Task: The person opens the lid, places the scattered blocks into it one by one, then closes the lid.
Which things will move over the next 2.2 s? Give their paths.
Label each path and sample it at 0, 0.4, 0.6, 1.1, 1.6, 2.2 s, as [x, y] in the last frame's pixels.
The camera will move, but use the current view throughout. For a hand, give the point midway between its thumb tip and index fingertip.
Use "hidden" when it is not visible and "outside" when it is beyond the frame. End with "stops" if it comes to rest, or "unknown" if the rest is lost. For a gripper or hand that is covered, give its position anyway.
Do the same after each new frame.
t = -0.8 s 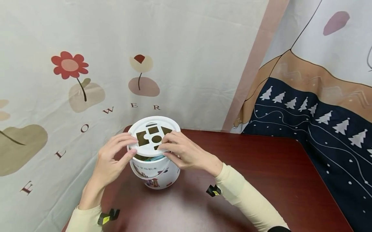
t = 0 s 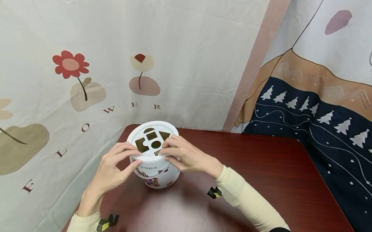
left hand: [135, 160] [136, 161] [134, 157] [132, 138] [134, 140] unknown
right hand: [157, 158] [156, 159] [156, 155] [158, 139] [158, 136] unknown

